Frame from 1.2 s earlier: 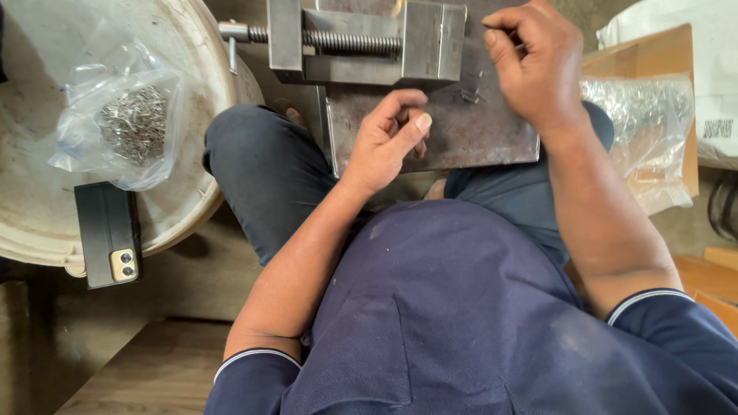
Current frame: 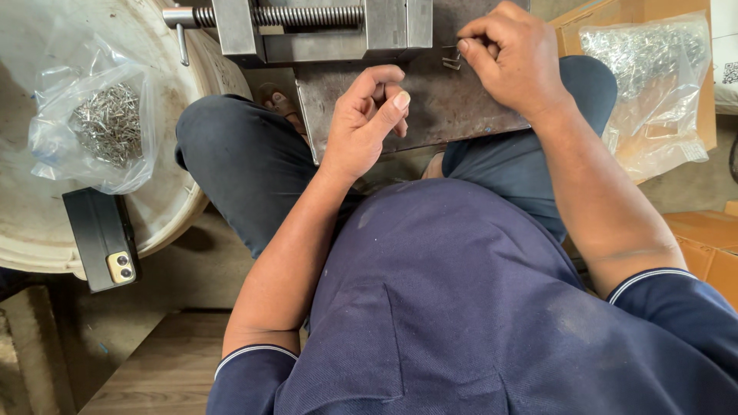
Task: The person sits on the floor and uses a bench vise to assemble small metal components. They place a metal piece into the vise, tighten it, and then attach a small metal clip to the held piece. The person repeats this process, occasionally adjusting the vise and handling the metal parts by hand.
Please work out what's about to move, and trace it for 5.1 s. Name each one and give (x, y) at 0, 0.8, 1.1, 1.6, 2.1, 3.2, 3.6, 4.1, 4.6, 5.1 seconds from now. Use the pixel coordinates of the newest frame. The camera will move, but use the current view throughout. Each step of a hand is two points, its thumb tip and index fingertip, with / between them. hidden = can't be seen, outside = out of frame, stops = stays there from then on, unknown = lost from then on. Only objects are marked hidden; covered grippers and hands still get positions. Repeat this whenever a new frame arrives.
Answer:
small metal pin: (457, 58) (438, 70) (430, 75) (405, 100) (409, 90) outside outside stops
small metal pin: (451, 65) hidden hidden (407, 101) (405, 93) (405, 98) (396, 93) (403, 44) outside hidden
left hand: (402, 99)/(404, 77) (405, 99)/(407, 77) (407, 95)/(410, 77) (393, 93)/(402, 112) (395, 97)/(402, 116) (393, 93)/(400, 112) (381, 87)/(391, 106) (383, 92)/(399, 102) (389, 93)/(399, 94) (384, 92)/(394, 89)
right hand: (468, 47)/(469, 43) (445, 62)/(455, 61) (443, 62)/(442, 72) (419, 87)/(418, 92) (423, 84)/(423, 83) outside (423, 61)/(425, 47) (438, 18)/(444, 22) outside (468, 42)/(465, 38)

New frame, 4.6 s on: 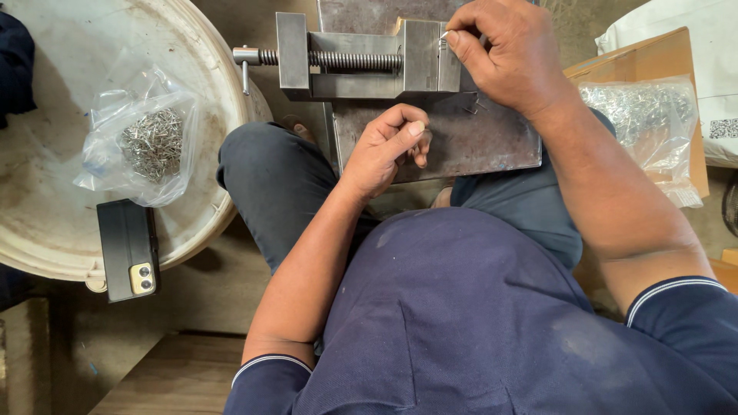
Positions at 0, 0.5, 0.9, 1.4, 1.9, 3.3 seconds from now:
small metal pin: (470, 112) (470, 112) (472, 110) (479, 110) hidden (447, 36)
right hand: (455, 34)/(457, 33) (487, 87)/(485, 82) (484, 118)/(482, 112) (480, 112)/(485, 112) (480, 120)/(484, 119) (473, 58)/(476, 60)

